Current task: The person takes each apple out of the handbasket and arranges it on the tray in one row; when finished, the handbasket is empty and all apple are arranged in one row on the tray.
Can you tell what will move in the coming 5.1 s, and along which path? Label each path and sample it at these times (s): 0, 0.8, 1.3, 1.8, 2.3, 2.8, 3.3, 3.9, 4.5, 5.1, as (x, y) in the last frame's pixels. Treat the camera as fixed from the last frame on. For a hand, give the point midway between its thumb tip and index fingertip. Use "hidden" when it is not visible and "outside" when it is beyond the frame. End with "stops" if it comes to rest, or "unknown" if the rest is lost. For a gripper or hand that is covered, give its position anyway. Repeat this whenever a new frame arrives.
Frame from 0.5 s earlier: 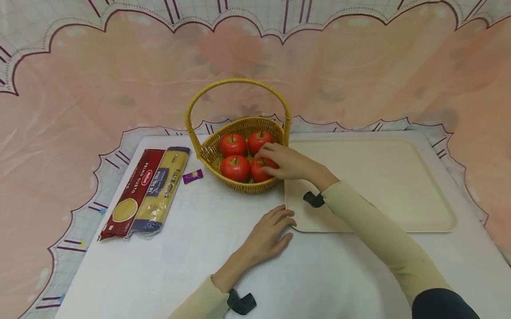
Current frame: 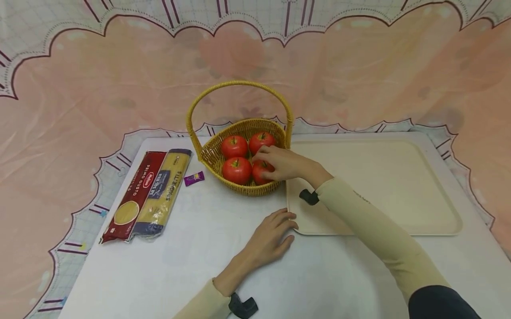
red apple: (263, 172) (263, 171) (262, 168) (264, 162) (270, 161) (279, 159) (291, 158) (298, 156) (304, 152) (307, 152)
right hand: (251, 170) (250, 173) (249, 169) (251, 163) (256, 162) (265, 158) (281, 157) (288, 154) (292, 151) (294, 149)

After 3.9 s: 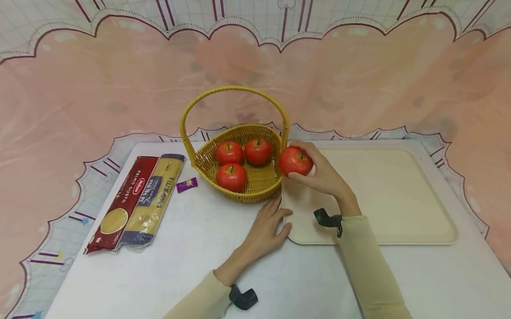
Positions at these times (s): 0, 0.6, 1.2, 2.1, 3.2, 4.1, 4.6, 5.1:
right hand: (284, 160) (288, 157) (290, 155) (293, 158) (293, 155) (279, 156) (258, 162) (247, 158)

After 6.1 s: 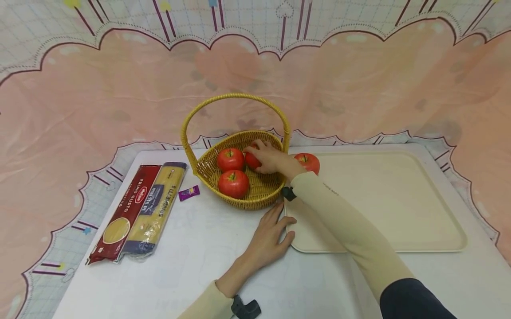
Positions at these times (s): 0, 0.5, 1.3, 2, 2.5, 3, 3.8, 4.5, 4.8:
red apple: (255, 158) (254, 162) (255, 165) (256, 167) (262, 169) (272, 168) (286, 167) (300, 161) (307, 158)
right hand: (243, 161) (239, 166) (241, 167) (243, 167) (249, 169) (258, 169) (272, 168) (287, 160) (293, 157)

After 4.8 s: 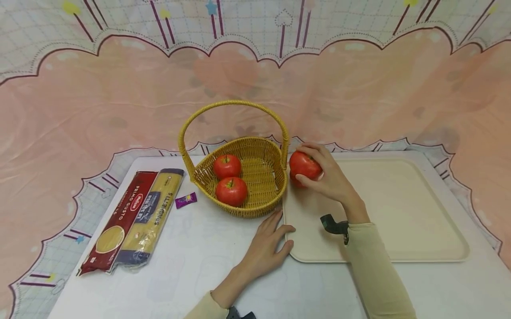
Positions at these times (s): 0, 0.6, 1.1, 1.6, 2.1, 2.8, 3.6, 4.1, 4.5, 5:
red apple: (306, 165) (318, 162) (328, 163) (331, 166) (331, 171) stops
right hand: (292, 163) (305, 160) (315, 159) (319, 162) (318, 168) (322, 163) (296, 165) (270, 176) (255, 180) (241, 184)

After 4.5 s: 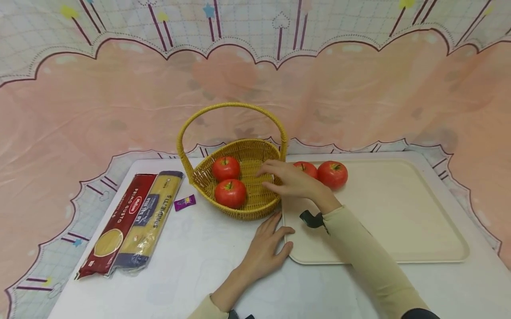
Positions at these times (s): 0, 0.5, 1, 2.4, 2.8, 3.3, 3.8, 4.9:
red apple: (231, 193) (231, 193) (231, 193) (230, 194) (233, 193) (241, 190) (250, 187) (274, 180)
left hand: (286, 238) (287, 238) (287, 238) (302, 262) stops
right hand: (254, 182) (240, 186) (229, 189) (220, 197) (222, 195) (229, 190) (239, 188) (265, 182)

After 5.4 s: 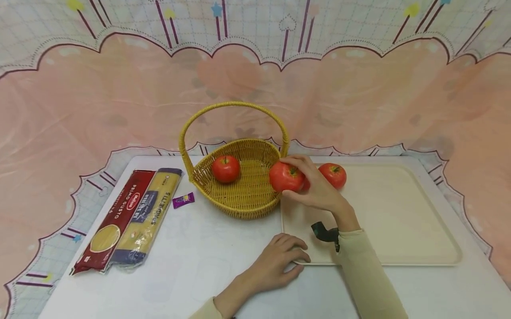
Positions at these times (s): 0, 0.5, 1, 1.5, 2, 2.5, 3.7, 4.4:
red apple: (287, 177) (308, 171) (319, 168) (328, 165) (337, 161) (344, 160) (360, 166) (359, 173)
right hand: (278, 178) (296, 170) (306, 165) (315, 162) (324, 158) (332, 155) (351, 157) (353, 162)

